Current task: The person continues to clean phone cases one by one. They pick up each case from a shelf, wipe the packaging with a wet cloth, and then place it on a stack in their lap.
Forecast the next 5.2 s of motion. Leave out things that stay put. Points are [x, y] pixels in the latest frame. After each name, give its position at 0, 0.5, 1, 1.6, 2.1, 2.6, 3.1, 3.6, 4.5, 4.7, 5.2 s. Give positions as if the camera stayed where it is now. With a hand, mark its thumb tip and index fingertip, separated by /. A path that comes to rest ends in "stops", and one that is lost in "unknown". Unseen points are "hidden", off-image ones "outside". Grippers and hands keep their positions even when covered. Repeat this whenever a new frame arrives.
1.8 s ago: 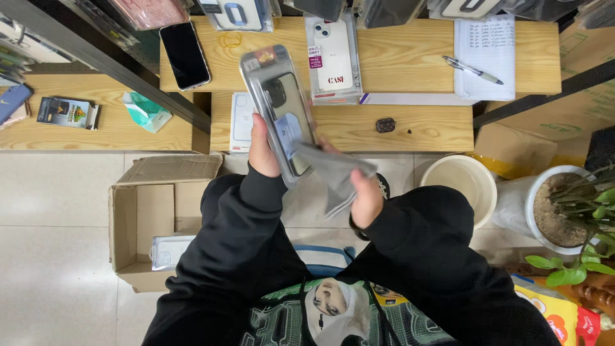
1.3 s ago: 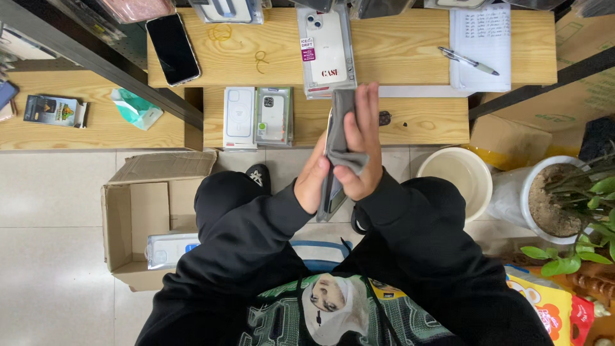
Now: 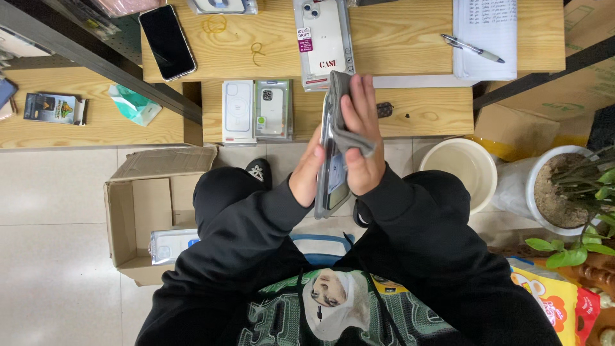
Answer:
cream phone case in clear packaging: [331, 152] [300, 123] [275, 114] [257, 114] [265, 123] [251, 114] [281, 111] [331, 144] [319, 134] [329, 145] [336, 151]
gray cleaning cloth: [346, 120] [310, 159] [300, 173] [335, 168] [289, 172] [332, 161] [344, 147] [378, 111] [365, 131] [382, 121] [390, 124]
left hand: [316, 149]/[333, 117] [265, 118]/[318, 106] [232, 103]/[287, 84] [210, 102]/[269, 78] [230, 116]/[279, 101] [212, 110]/[248, 79] [257, 113]/[291, 91] [296, 141]/[333, 141] [280, 132]/[326, 125] [298, 154]/[328, 139] [332, 175]/[347, 122]
right hand: [357, 158]/[346, 100] [299, 207]/[278, 172] [300, 219]/[272, 191] [342, 166]/[324, 149] [294, 222]/[271, 191] [338, 164]/[315, 149] [360, 145]/[355, 153] [390, 134]/[373, 91] [372, 155]/[356, 112] [403, 135]/[378, 96] [407, 136]/[375, 111]

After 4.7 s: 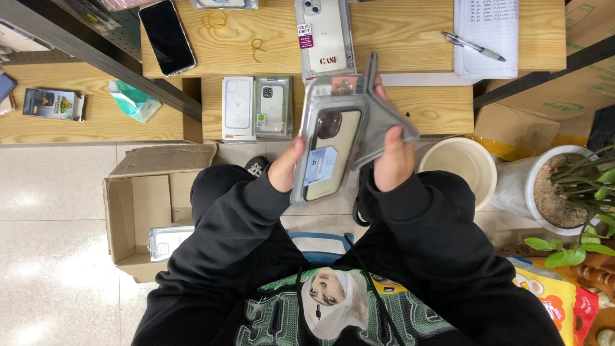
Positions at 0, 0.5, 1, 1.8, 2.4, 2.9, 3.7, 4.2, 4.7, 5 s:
cream phone case in clear packaging: [329, 142] [336, 147] [344, 152] [348, 151] [343, 153] [345, 151] [347, 149] [309, 124] [273, 113] [287, 111]
gray cleaning cloth: [381, 117] [390, 120] [391, 133] [393, 143] [388, 130] [389, 134] [389, 143] [329, 151] [304, 181] [345, 144]
left hand: [297, 151]/[328, 137] [332, 172]/[347, 118] [339, 183]/[356, 129] [345, 181]/[358, 129] [333, 188]/[350, 134] [334, 184]/[351, 133] [347, 176]/[353, 126] [302, 138]/[303, 97] [254, 100]/[258, 82] [290, 105]/[269, 78]
right hand: [403, 132]/[379, 93] [407, 132]/[375, 107] [406, 142]/[374, 130] [409, 153]/[374, 138] [416, 116]/[381, 121] [408, 131]/[372, 128] [398, 154]/[368, 134] [328, 176]/[311, 145] [301, 205]/[287, 186] [396, 116]/[390, 130]

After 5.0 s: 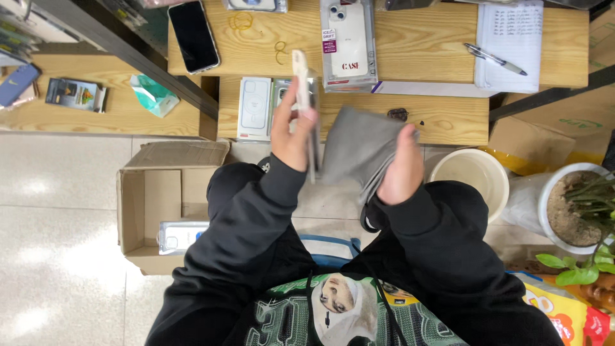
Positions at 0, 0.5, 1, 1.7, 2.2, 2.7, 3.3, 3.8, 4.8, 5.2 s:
cream phone case in clear packaging: [307, 115] [321, 122] [302, 118] [271, 109] [337, 154] [284, 110] [342, 170] [327, 178] [337, 196] [341, 184]
gray cleaning cloth: [360, 151] [358, 141] [334, 161] [342, 162] [351, 129] [312, 176] [403, 132] [384, 143] [377, 146] [383, 143]
left hand: [311, 110]/[291, 82] [341, 137]/[306, 93] [304, 110]/[285, 83] [232, 88]/[281, 79] [324, 134]/[353, 128] [241, 98]/[302, 72] [327, 155]/[361, 160] [302, 144]/[366, 167] [336, 168]/[365, 197] [353, 178]/[370, 148]
right hand: [414, 126]/[405, 140] [391, 145]/[358, 112] [355, 173]/[326, 146] [349, 163]/[328, 155] [336, 176]/[349, 110] [311, 218]/[290, 185] [437, 165]/[385, 115] [422, 186]/[362, 155] [405, 168]/[359, 146] [401, 157]/[364, 124]

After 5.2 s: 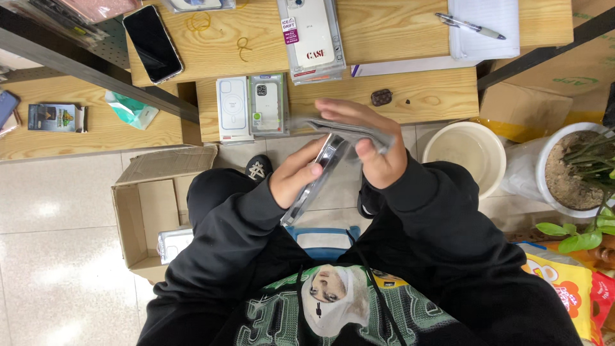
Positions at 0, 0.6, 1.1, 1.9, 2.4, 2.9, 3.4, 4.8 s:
cream phone case in clear packaging: [315, 178] [318, 171] [315, 145] [235, 94] [296, 127] [239, 111] [217, 132] [296, 118]
gray cleaning cloth: [346, 132] [343, 129] [360, 95] [326, 164] [353, 132] [331, 155] [316, 169] [374, 104]
left hand: [325, 171]/[342, 136] [323, 182]/[334, 130] [274, 134]/[308, 121] [234, 94]/[272, 89] [249, 107]/[290, 101] [187, 129]/[250, 70] [225, 181]/[203, 101] [327, 134]/[282, 83]
right hand: [363, 145]/[326, 113] [368, 128]/[325, 110] [379, 112]/[343, 75] [338, 158]/[323, 146] [359, 136]/[336, 106] [338, 144]/[314, 126] [337, 147]/[303, 139] [393, 101]/[385, 76]

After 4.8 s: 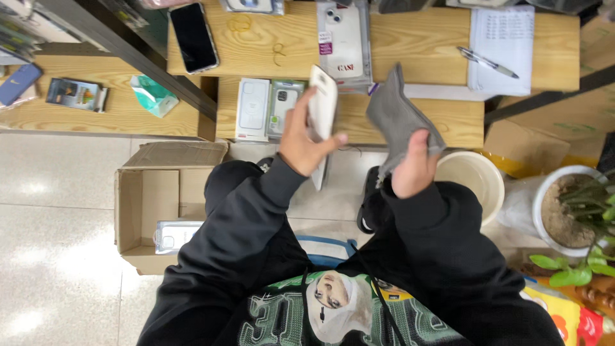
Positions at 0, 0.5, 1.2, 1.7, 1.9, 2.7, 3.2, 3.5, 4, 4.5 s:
cream phone case in clear packaging: [321, 125] [332, 144] [286, 113] [325, 138] [328, 146] [270, 112] [273, 118] [333, 152] [273, 111] [275, 107]
gray cleaning cloth: [399, 120] [340, 131] [308, 190] [380, 112] [345, 120] [304, 184] [362, 149] [337, 139] [306, 182] [334, 182]
left hand: [348, 143]/[312, 91] [331, 142]/[334, 111] [273, 93]/[274, 85] [349, 142]/[312, 96] [340, 135]/[315, 99] [236, 82]/[266, 91] [234, 99]/[290, 83] [306, 127]/[338, 119] [225, 91]/[290, 73] [255, 88]/[244, 68]
right hand: [419, 119]/[412, 97] [336, 172]/[328, 136] [317, 232]/[300, 206] [384, 138]/[386, 113] [345, 159]/[336, 116] [306, 216]/[296, 191] [389, 138]/[380, 135] [337, 190]/[324, 141] [314, 215]/[291, 191] [332, 182]/[323, 163]

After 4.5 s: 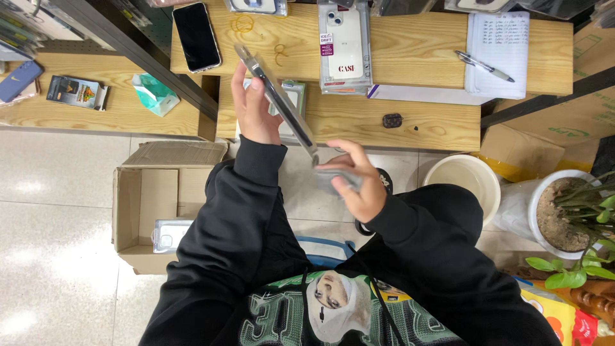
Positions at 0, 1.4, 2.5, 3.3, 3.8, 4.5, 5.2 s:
cream phone case in clear packaging: [279, 104] [329, 127] [313, 119] [339, 159] [344, 161] [343, 162] [298, 110]
gray cleaning cloth: [336, 178] [332, 155] [323, 166] [357, 123] [363, 130] [368, 123] [313, 176]
left hand: [260, 84]/[248, 65] [296, 114]/[327, 111] [290, 101]/[313, 97] [325, 140]/[335, 109] [328, 148]/[336, 111] [324, 146]/[334, 112] [264, 112]/[284, 95]
right hand: [334, 177]/[325, 160] [312, 200]/[308, 153] [314, 217]/[302, 168] [343, 158]/[346, 109] [353, 164]/[350, 113] [352, 163]/[353, 111] [308, 232]/[281, 198]

